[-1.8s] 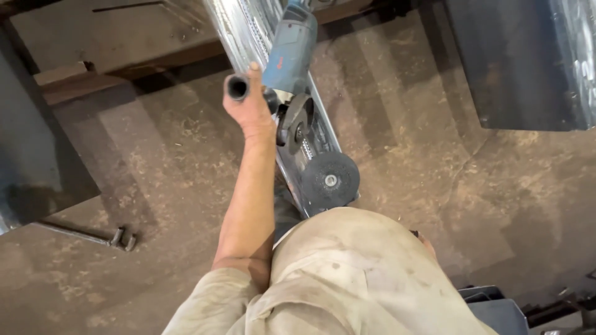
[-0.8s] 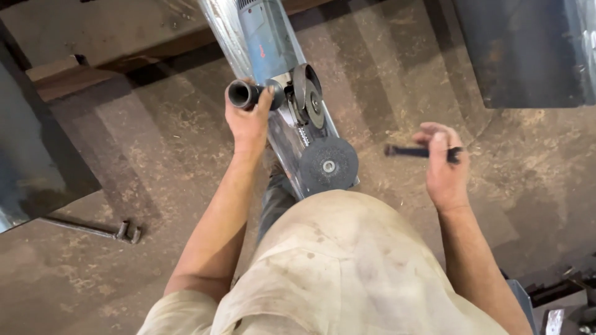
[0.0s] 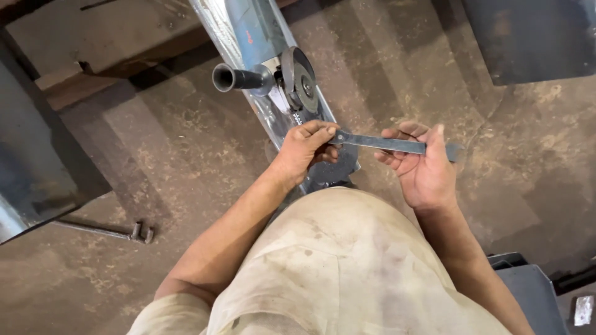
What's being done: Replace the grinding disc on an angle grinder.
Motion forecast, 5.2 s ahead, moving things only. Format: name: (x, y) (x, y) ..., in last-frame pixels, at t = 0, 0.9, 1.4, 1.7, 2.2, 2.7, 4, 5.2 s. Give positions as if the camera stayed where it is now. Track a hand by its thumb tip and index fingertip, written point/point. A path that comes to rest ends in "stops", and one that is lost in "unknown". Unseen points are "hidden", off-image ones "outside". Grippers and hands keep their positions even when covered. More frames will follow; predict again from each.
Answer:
blue angle grinder: (263, 50) (263, 50) (266, 72) (263, 76) (267, 78) (263, 81) (275, 78) (290, 80)
flat metal pin spanner: (396, 145) (381, 129) (353, 95) (361, 132) (364, 114) (351, 152) (366, 134) (368, 139)
left hand: (331, 129)/(337, 128) (303, 128)/(302, 137) (311, 109)/(307, 111) (311, 109)/(295, 105) (313, 111)/(303, 109) (310, 114)/(304, 113) (321, 107)/(303, 102) (326, 107)/(299, 98)
right hand: (447, 127)/(408, 127) (372, 144)/(372, 142) (345, 106)/(344, 115) (346, 131)/(345, 142) (356, 121)/(350, 132) (350, 138)/(346, 154) (364, 141)/(360, 122) (364, 141)/(363, 115)

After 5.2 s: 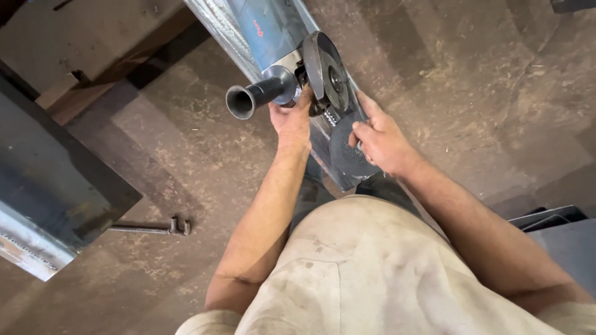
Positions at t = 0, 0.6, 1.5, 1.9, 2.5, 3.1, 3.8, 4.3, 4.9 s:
blue angle grinder: (281, 48) (277, 46) (275, 46) (278, 43) (266, 44) (255, 32) (259, 39) stops
flat metal pin spanner: (362, 121) (361, 116) (346, 125) (347, 125) (330, 116) (337, 97) (338, 97) (341, 99) (337, 103)
left hand: (312, 88)/(283, 79) (307, 88)/(282, 79) (303, 87)/(280, 79) (305, 87)/(283, 77) (301, 74)/(273, 68) (299, 69)/(287, 62) (295, 71)/(279, 64) stops
right hand: (356, 126)/(356, 91) (358, 129)/(355, 96) (343, 140)/(352, 96) (343, 146)/(350, 96) (324, 144)/(355, 86) (347, 111)/(351, 70) (343, 114)/(344, 76) (341, 119)/(348, 82) (328, 121)/(326, 122)

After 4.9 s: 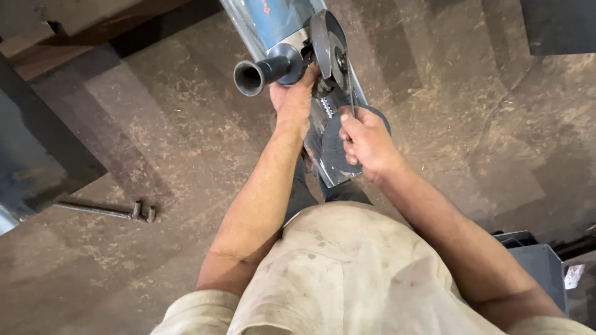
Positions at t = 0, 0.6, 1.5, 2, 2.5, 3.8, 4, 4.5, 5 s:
blue angle grinder: (287, 26) (291, 30) (293, 28) (293, 31) (294, 32) (293, 34) (293, 34) stops
flat metal pin spanner: (353, 104) (366, 63) (373, 65) (373, 65) (379, 89) (364, 119) (378, 115) (389, 116) (378, 121)
left hand: (317, 65)/(299, 57) (322, 70)/(308, 62) (322, 70)/(304, 64) (320, 74)/(303, 68) (320, 75)/(307, 69) (319, 75)/(309, 70) (320, 76)/(312, 71) (325, 80)/(307, 70) (324, 82)/(304, 73)
right hand: (342, 120)/(338, 121) (362, 67)/(364, 58) (365, 75)/(360, 77) (366, 74)/(359, 90) (377, 99)/(375, 88) (363, 129)/(361, 93) (375, 121)/(370, 90) (393, 125)/(380, 100) (381, 131)/(372, 103)

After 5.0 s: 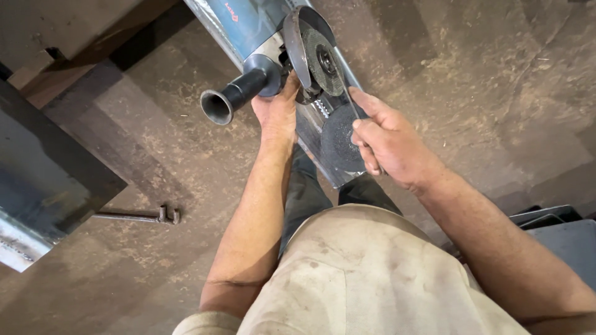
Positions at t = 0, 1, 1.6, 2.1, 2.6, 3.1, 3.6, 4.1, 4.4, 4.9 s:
blue angle grinder: (259, 32) (254, 35) (254, 35) (256, 39) (258, 37) (258, 37) (258, 37) (197, 53) (248, 37) (255, 42)
flat metal pin spanner: (356, 112) (358, 117) (346, 119) (355, 119) (365, 120) (361, 117) (338, 121) (323, 155) (381, 143) (370, 128)
left hand: (298, 74)/(279, 66) (289, 78)/(276, 71) (290, 78)/(278, 72) (296, 81)/(274, 71) (297, 82)/(270, 72) (296, 82)/(270, 72) (296, 81)/(277, 73) (369, 34)/(364, 33) (284, 80)/(269, 71) (293, 80)/(277, 73)
right hand: (358, 125)/(349, 92) (359, 126)/(350, 94) (344, 130)/(339, 93) (356, 134)/(344, 102) (366, 129)/(353, 97) (364, 126)/(354, 98) (334, 138)/(340, 98) (323, 167)/(323, 163) (370, 158)/(370, 147) (367, 140)/(364, 140)

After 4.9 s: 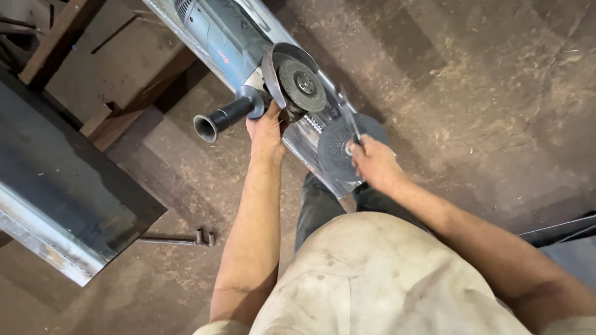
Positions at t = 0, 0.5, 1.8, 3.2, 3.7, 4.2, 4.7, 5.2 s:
flat metal pin spanner: (356, 132) (346, 140) (343, 136) (348, 138) (347, 140) (357, 136) (373, 146) (349, 106)
right hand: (355, 144)/(355, 144) (342, 149)/(351, 137) (312, 92)/(313, 76) (339, 152)/(352, 133) (345, 144)/(352, 139) (357, 139)/(360, 130) (378, 146)/(372, 142) (349, 113)/(342, 91)

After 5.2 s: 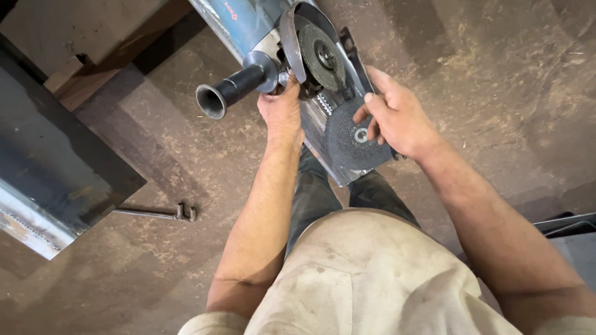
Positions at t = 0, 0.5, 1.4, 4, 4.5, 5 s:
blue angle grinder: (258, 30) (255, 29) (257, 24) outside (297, 15) (295, 38)
flat metal pin spanner: (368, 89) (359, 89) (348, 93) hidden hidden hidden
left hand: (298, 73)/(283, 69) (297, 71)/(279, 70) (298, 67)/(284, 66) (361, 43)/(331, 48) unknown
right hand: (369, 97)/(360, 72) (358, 100)/(349, 63) (339, 103)/(337, 66) unknown

